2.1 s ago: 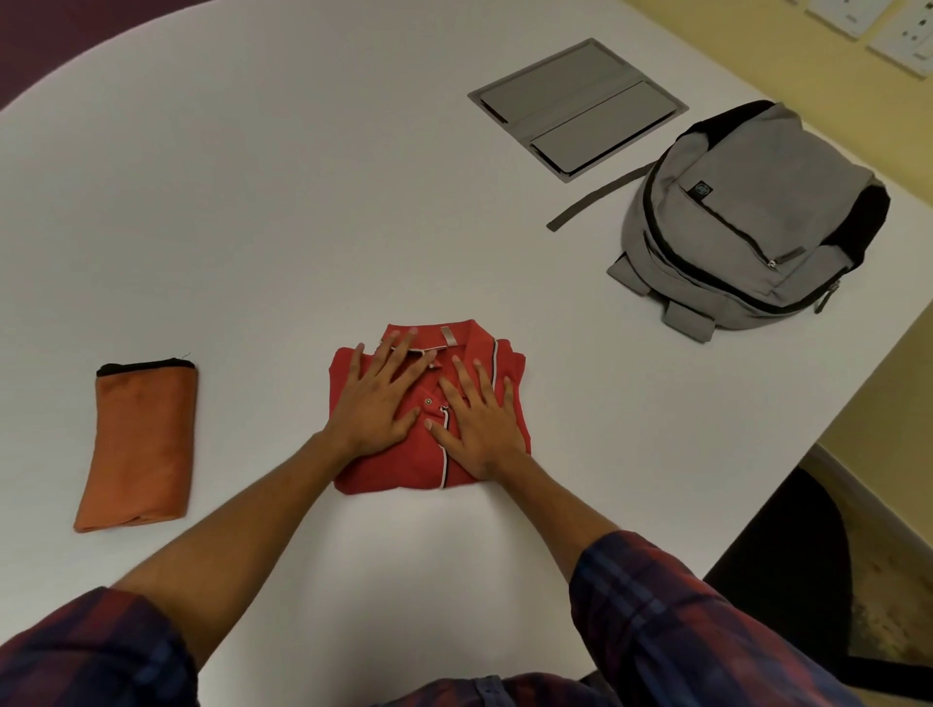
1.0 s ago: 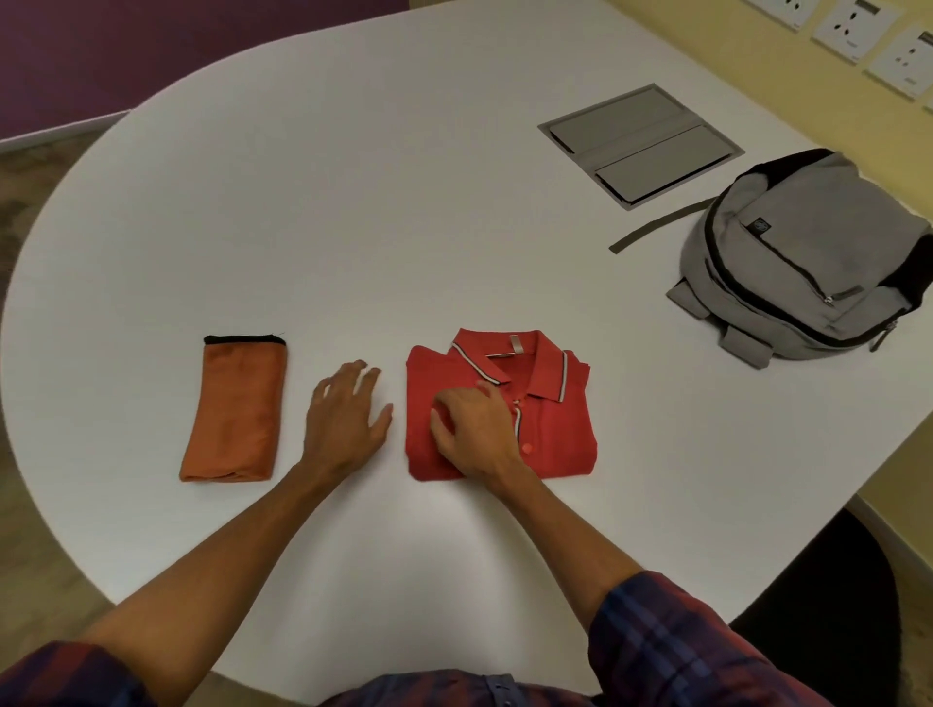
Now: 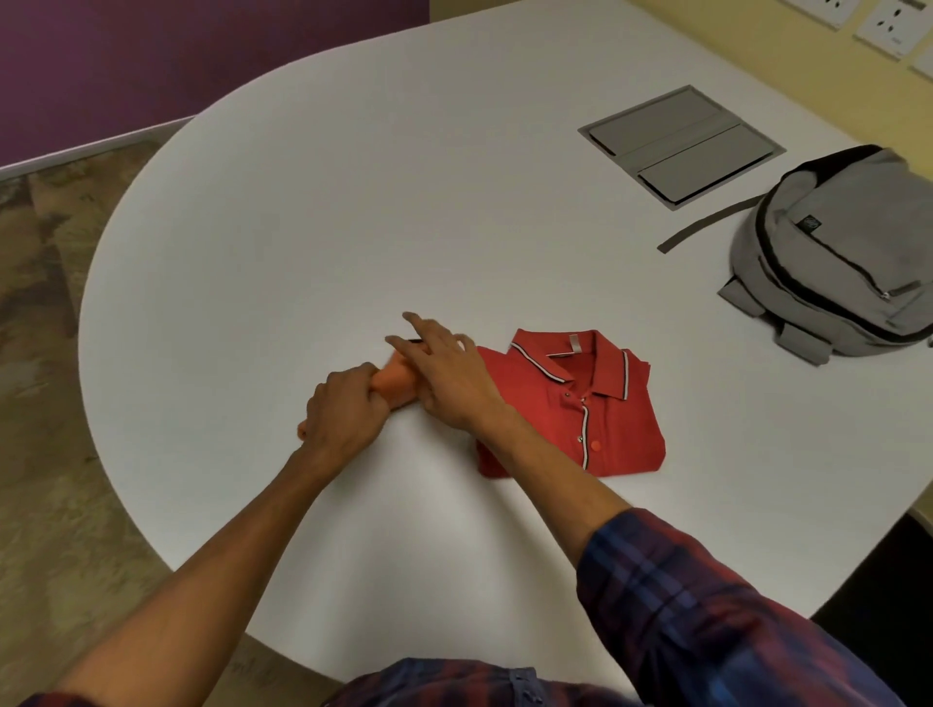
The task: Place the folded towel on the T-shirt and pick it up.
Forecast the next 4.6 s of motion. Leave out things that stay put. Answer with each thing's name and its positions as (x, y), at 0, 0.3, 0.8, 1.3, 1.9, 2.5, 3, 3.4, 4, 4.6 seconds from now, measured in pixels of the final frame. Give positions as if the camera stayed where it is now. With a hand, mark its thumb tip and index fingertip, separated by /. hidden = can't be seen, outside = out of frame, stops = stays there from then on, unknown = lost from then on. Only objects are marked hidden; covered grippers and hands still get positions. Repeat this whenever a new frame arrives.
red collared T-shirt: (569, 405) (569, 405) (569, 405) (567, 436) (476, 425) (405, 418) (416, 414) stops
folded orange towel: (385, 385) (485, 334) (559, 386) (565, 390) (469, 378) (395, 371) (408, 372) stops
gray and black backpack: (843, 251) (843, 251) (843, 251) (843, 251) (843, 251) (843, 251) (843, 251) (843, 251) (867, 254) (827, 301)
left hand: (368, 395)/(376, 390) (459, 349)/(467, 327) (531, 417)/(539, 389) (575, 421)/(556, 376) (472, 404)/(453, 358) (405, 388)/(382, 348) (540, 369)/(532, 361) (649, 383)/(646, 382) (692, 345)/(689, 345) (680, 401)/(672, 402)
right hand: (429, 387)/(399, 342) (536, 338)/(524, 312) (591, 424)/(593, 388) (587, 414)/(606, 370) (484, 398)/(497, 354) (416, 392)/(428, 351) (574, 372)/(567, 366) (744, 360)/(735, 358) (760, 339)/(779, 308) (698, 407)/(700, 374)

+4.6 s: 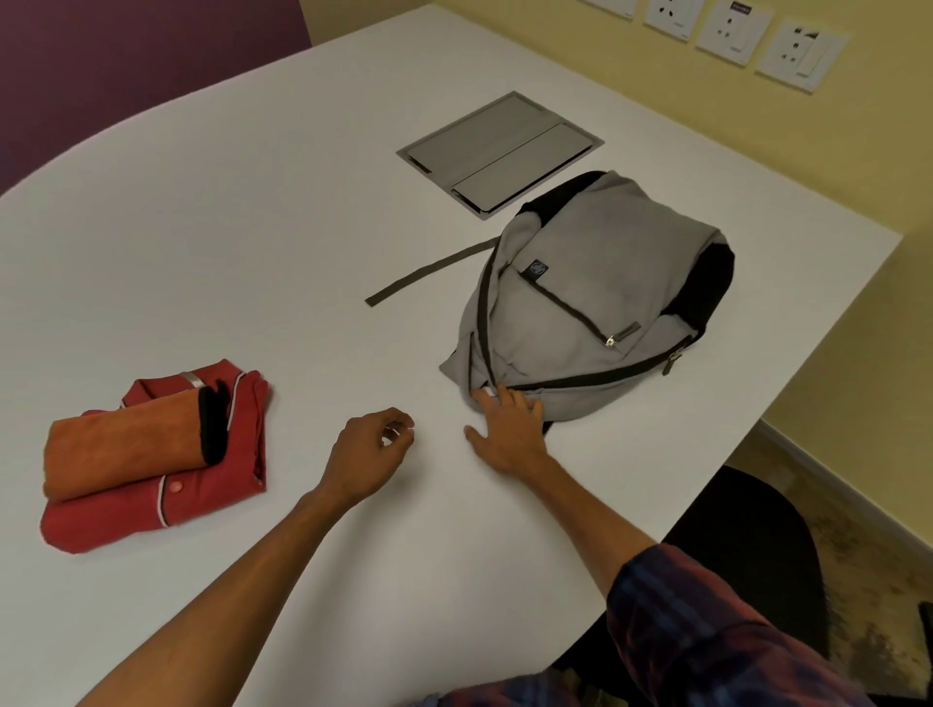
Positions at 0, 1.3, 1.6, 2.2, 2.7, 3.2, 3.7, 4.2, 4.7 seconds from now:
gray and black backpack: (598, 294) (476, 399) (476, 399) (482, 391) (490, 389) (489, 403) (483, 406) (504, 443) (507, 446)
left hand: (409, 430)/(413, 429) (465, 498)/(472, 492) (546, 478)/(532, 483) (593, 469)/(560, 461) (601, 451)/(586, 454) (465, 527)/(425, 539) (424, 537)/(418, 562) (351, 470)/(351, 475) (358, 466)/(363, 465)
right hand: (469, 425)/(478, 389) (563, 500)/(574, 490) (578, 486)/(581, 479) (584, 482)/(583, 475) (496, 541)/(495, 539) (441, 562)/(441, 570) (444, 537)/(446, 515) (533, 583)/(551, 595) (389, 513)/(405, 524)

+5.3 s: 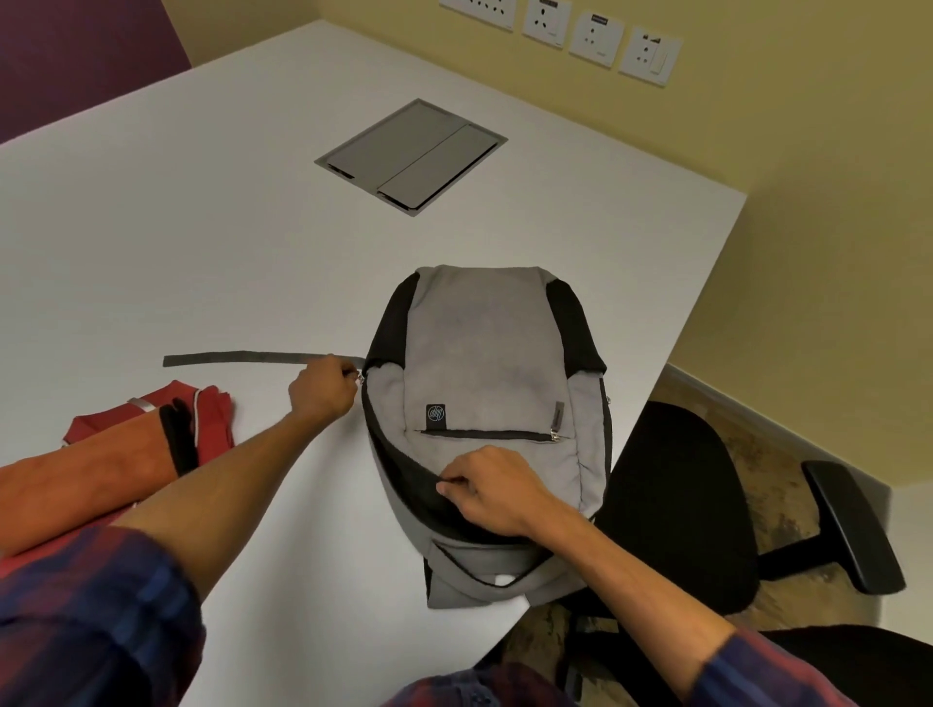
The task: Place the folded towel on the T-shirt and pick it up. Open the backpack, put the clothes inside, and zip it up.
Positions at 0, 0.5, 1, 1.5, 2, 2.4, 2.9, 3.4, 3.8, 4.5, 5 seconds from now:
red collared T-shirt: (153, 420) (153, 420) (153, 420) (153, 420) (153, 420) (107, 523) (90, 499) (101, 496) (268, 442) (565, 313) (618, 305)
folded orange towel: (88, 475) (88, 475) (88, 475) (88, 475) (88, 475) (134, 467) (134, 449) (148, 379) hidden hidden hidden
gray and black backpack: (487, 420) (488, 417) (487, 408) (488, 370) (488, 370) (488, 370) (488, 370) (488, 370) (488, 370) (474, 376) (475, 379)
left hand: (354, 374)/(353, 369) (420, 446)/(404, 407) (379, 481)/(377, 447) (265, 485)/(264, 467) (86, 558)/(91, 548) (47, 590)/(53, 580) (77, 579)/(75, 561) (114, 519)/(21, 454) (222, 478)/(178, 413) (472, 457)/(466, 457) (496, 400)/(489, 411)
right hand: (442, 476)/(451, 486) (441, 416)/(451, 401) (433, 506)/(443, 432) (404, 448)/(426, 384) (161, 522)/(168, 497) (125, 556)/(76, 467) (72, 494)/(77, 463) (51, 485)/(81, 476) (265, 432)/(270, 418) (576, 298)/(568, 288) (641, 288)/(635, 278)

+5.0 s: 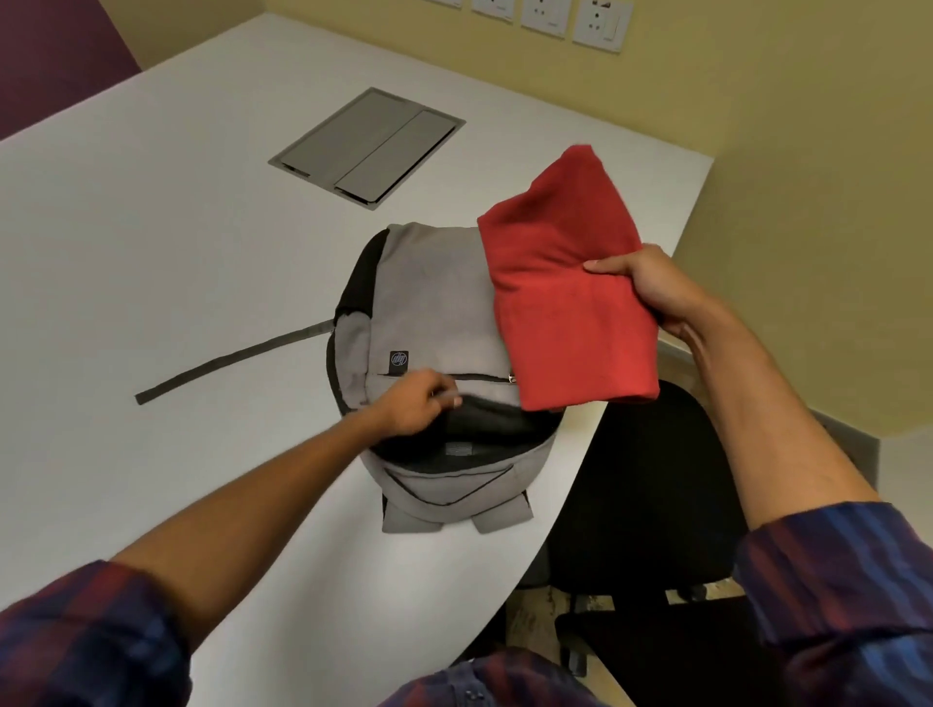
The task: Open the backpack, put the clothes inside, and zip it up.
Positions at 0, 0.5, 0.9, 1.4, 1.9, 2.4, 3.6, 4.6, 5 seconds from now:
red collared T-shirt: (571, 284) (478, 278) (428, 421) (399, 378) (434, 416) (447, 416) hidden hidden hidden
folded orange towel: hidden (486, 331) (434, 376) (454, 364) (425, 389) (431, 392) hidden hidden hidden
gray and black backpack: (440, 372) (455, 366) (461, 360) (458, 350) (456, 351) (454, 353) (454, 357) (457, 360) (463, 366)
left hand: (458, 391)/(452, 404) (483, 189)/(473, 198) (501, 217)/(490, 239) (503, 267)/(490, 284) (478, 328)/(462, 345) (469, 347)/(460, 362) (376, 434)/(378, 405) (334, 345)/(334, 324) (348, 335)/(351, 332)
right hand: (587, 264)/(580, 255) (500, 411)/(482, 322) (435, 444)/(423, 366) (403, 410)/(407, 348) (467, 452)/(455, 379) (480, 406)/(472, 368) (539, 423)/(550, 397) (428, 354)/(428, 332) (362, 304)/(349, 295)

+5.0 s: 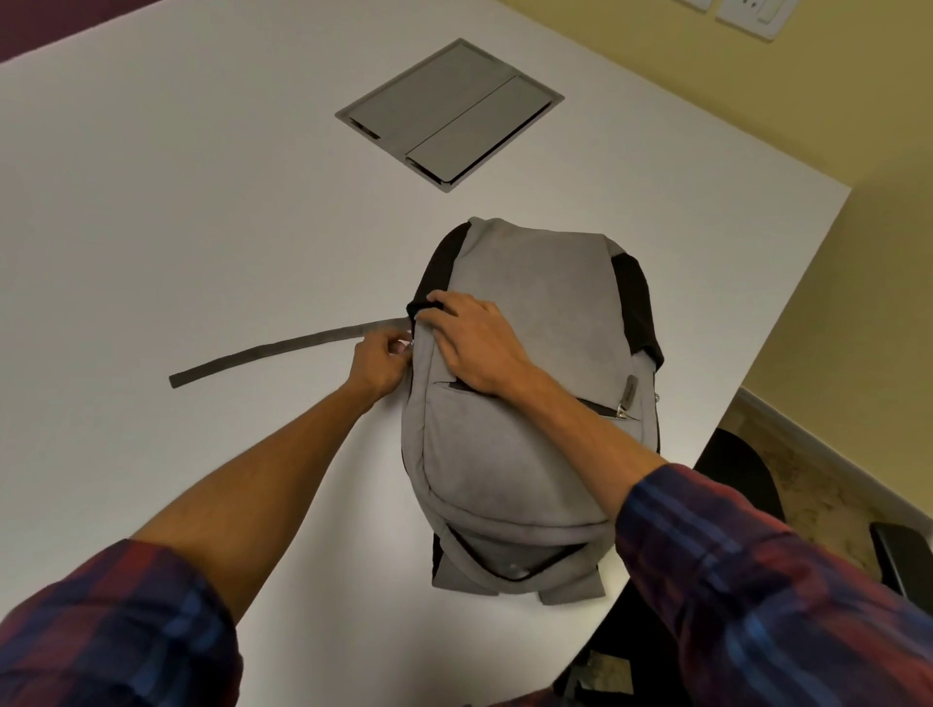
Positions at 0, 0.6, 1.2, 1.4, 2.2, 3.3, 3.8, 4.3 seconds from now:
gray and black backpack: (528, 401) (526, 396) (526, 397) (525, 393) (534, 391) (542, 413) (526, 408) (530, 401)
left hand: (407, 350)/(410, 344) (388, 348)/(385, 358) (388, 352)/(382, 364) (386, 376)/(382, 388) (444, 552)/(439, 569) (464, 508)/(464, 549) (421, 482)/(425, 508) (598, 541)/(594, 518)
right hand: (434, 326)/(419, 310) (398, 327)/(396, 322) (395, 324)/(398, 322) (399, 317)/(401, 312) (411, 417)/(414, 408) (478, 546)/(485, 581) (617, 525)/(633, 548) (633, 521)/(630, 517)

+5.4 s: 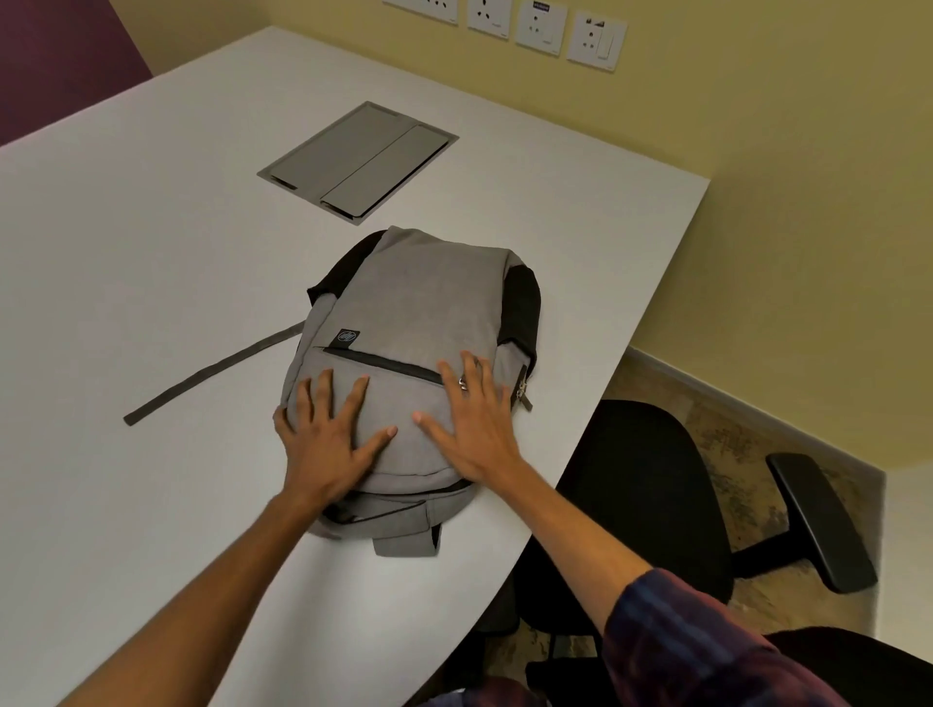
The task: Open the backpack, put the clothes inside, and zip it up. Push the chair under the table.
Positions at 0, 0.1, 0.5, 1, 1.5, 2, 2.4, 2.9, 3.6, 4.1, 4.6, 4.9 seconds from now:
gray and black backpack: (411, 376) (413, 375) (456, 335) (517, 266) (548, 220) (551, 215) stops
black office chair: (671, 532) (671, 532) (671, 532) (671, 532) (671, 532) (671, 532) (671, 532) (671, 532) (671, 532) outside outside outside
left hand: (390, 425)/(364, 377) (396, 426)/(374, 373) (446, 376)/(426, 326) (520, 288)/(500, 251) (552, 234)/(536, 200) (530, 243)/(526, 217) (497, 271)/(491, 259) (497, 442)/(498, 407) outside outside outside outside
right hand: (418, 412)/(446, 360) (410, 419)/(442, 363) (462, 372)/(492, 325) (531, 287)/(558, 250) (561, 238)/(586, 206) (564, 238)/(579, 212) (573, 266)/(572, 274) (600, 421)/(600, 397) outside outside outside outside

